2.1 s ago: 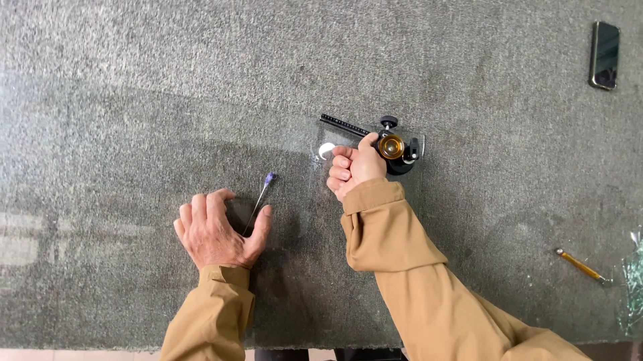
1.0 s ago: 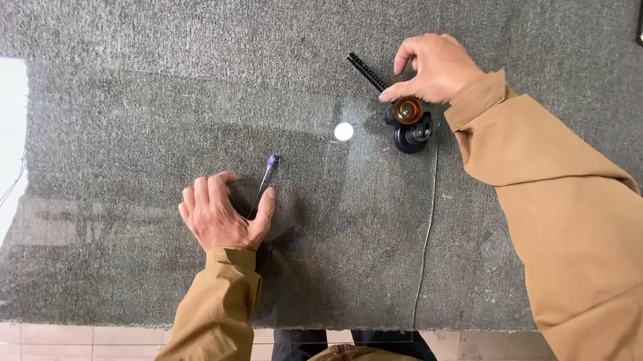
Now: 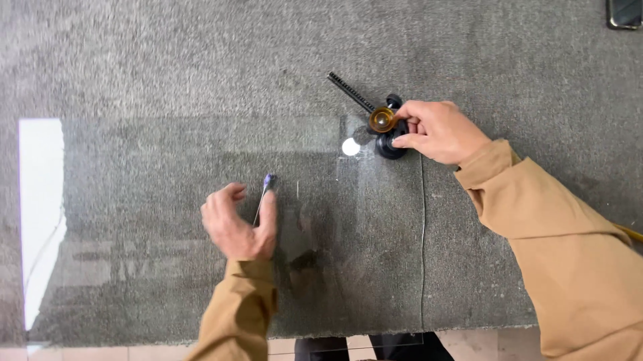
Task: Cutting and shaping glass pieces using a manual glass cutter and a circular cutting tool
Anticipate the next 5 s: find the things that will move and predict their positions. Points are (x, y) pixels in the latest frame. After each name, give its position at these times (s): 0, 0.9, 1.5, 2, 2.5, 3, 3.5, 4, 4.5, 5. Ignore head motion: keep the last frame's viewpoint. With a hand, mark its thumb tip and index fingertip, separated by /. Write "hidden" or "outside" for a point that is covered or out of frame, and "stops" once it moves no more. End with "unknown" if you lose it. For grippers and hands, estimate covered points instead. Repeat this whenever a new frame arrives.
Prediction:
black circular glass cutter with amber knob: (383, 122) (309, 167) (183, 201) (202, 203) (202, 202) (200, 206) (204, 199) (264, 243) (435, 257) (431, 231)
yellow-handled manual glass cutter: (630, 233) (531, 207) (471, 192) (415, 167) (455, 152) (535, 171) (535, 174) stops
left hand: (276, 188)/(252, 183) (298, 136)/(298, 136) (168, 219)/(177, 211) (176, 206)/(182, 217) (181, 225)/(195, 234) (171, 207)/(187, 223) (170, 200)/(182, 218) (278, 207)/(267, 215) (480, 260)/(442, 245) (417, 250)/(411, 202)
right hand: (397, 142)/(396, 122) (579, 227)/(582, 193) (479, 209)/(475, 201) (428, 180)/(435, 179) (466, 175)/(472, 174) (516, 215)/(537, 201) (323, 230)/(317, 230) (355, 268)/(356, 251) (428, 261)/(421, 264) (451, 220)/(439, 224)

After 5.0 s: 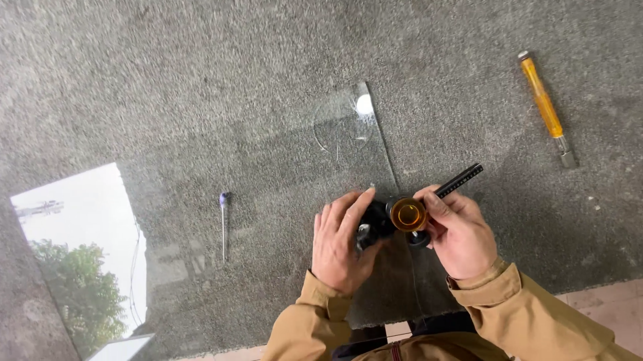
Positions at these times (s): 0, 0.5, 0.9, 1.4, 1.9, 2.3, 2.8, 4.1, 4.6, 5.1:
black circular glass cutter with amber knob: (406, 216) (398, 197) (398, 198) (388, 180) (367, 165) (366, 162) (399, 184) (364, 185) (361, 187) (380, 196)
left hand: (388, 243)/(369, 191) (387, 213)/(350, 190) (382, 217)/(356, 182) (365, 200)/(346, 176) (356, 194)/(333, 170) (355, 192)/(333, 170) (361, 196)/(342, 171) (369, 200)/(345, 172) (371, 204)/(343, 172) (364, 213)/(333, 182)
right hand: (430, 196)/(417, 203) (433, 186)/(422, 187) (433, 187)/(425, 185) (435, 141)/(434, 138) (380, 103)/(388, 109) (370, 100)/(378, 101) (453, 162)/(448, 161) (353, 202)/(364, 177) (351, 179)/(372, 188) (369, 166)/(382, 166)

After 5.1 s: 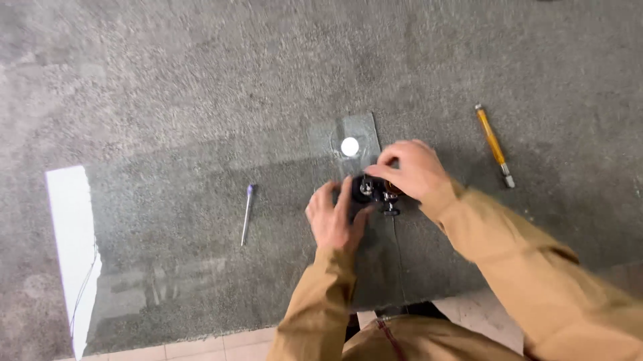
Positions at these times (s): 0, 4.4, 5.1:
black circular glass cutter with amber knob: (380, 191) (412, 192) (390, 191)
thin metal swab with purple tip: (247, 214) hidden (439, 173)
left hand: (364, 207)/(344, 179) outside (406, 191)/(404, 192)
right hand: (374, 166)/(382, 169) outside (495, 182)/(493, 187)

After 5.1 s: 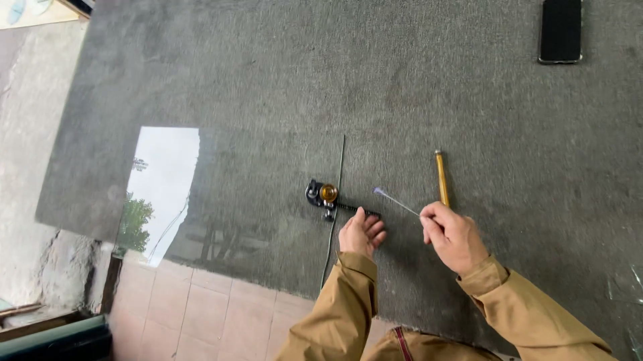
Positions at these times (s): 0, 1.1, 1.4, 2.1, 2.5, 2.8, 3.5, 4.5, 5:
black circular glass cutter with amber knob: (328, 197) (308, 200) (300, 199) (299, 199) (299, 200) (291, 201) (298, 201) (301, 202) (294, 201)
thin metal swab with purple tip: (400, 203) (355, 188) (324, 188) (352, 236) (331, 225) (337, 217) (358, 204) (342, 166) (307, 154)
left hand: (361, 209)/(367, 212) (301, 252)/(306, 251) (280, 242)/(282, 239) (270, 233)/(271, 233) (277, 235)/(276, 232) (278, 234)/(277, 229) (281, 239)/(281, 233) (284, 247)/(281, 236) (217, 206)/(201, 201)
right hand: (424, 219)/(423, 223) (375, 190)/(383, 196) (339, 172)/(342, 180) (375, 245)/(370, 244) (332, 232)/(333, 230) (325, 226)/(326, 225) (356, 225)/(357, 225) (353, 167)/(355, 171) (305, 182)/(300, 181)

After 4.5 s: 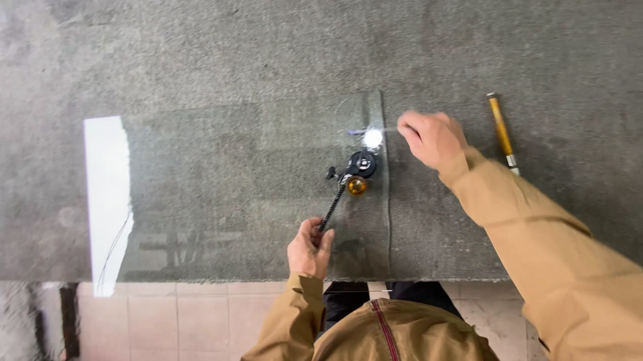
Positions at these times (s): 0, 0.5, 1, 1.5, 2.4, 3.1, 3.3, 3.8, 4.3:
black circular glass cutter with amber knob: (355, 178) (349, 178) (338, 169) (351, 152) (402, 169) (374, 184) (368, 184) (354, 179) (349, 173)
thin metal swab with purple tip: (374, 130) (322, 123) stops
left hand: (331, 233)/(322, 222) (240, 204)/(217, 203) (231, 185)/(201, 183) (232, 184)/(203, 181) (233, 182)/(201, 180) (234, 183)/(201, 179) stops
right hand: (403, 127)/(406, 132) (359, 153)/(354, 154) (312, 205)/(321, 202) (315, 144)/(330, 135) (414, 178)/(430, 177) (369, 204)/(392, 226) (356, 204)/(364, 227) (335, 192)/(338, 223) (327, 178)/(320, 210)

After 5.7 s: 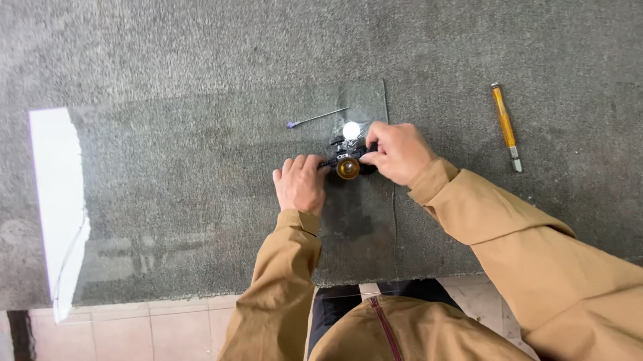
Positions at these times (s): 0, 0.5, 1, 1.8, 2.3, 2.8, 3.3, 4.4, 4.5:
black circular glass cutter with amber knob: (349, 162) (288, 191) (260, 191) (272, 193) (378, 232) (388, 232) (401, 226) (399, 211) (399, 213)
yellow-handled manual glass cutter: (506, 126) (511, 126) (407, 179) (492, 140) stops
left hand: (330, 170)/(323, 161) (274, 209)/(273, 209) (253, 205)/(248, 207) (262, 207)/(256, 209) (353, 215)/(344, 210) (375, 190)/(373, 156) (381, 247)/(384, 206) (385, 230)/(366, 199) (380, 235)/(369, 198)
right hand: (363, 159)/(370, 146) (518, 150)/(538, 148) (430, 193)/(431, 187) (503, 164)/(504, 166) (371, 208)/(370, 186) (383, 208)/(385, 219) (418, 198)/(407, 211) (427, 195)/(420, 199) (428, 199)/(421, 203)

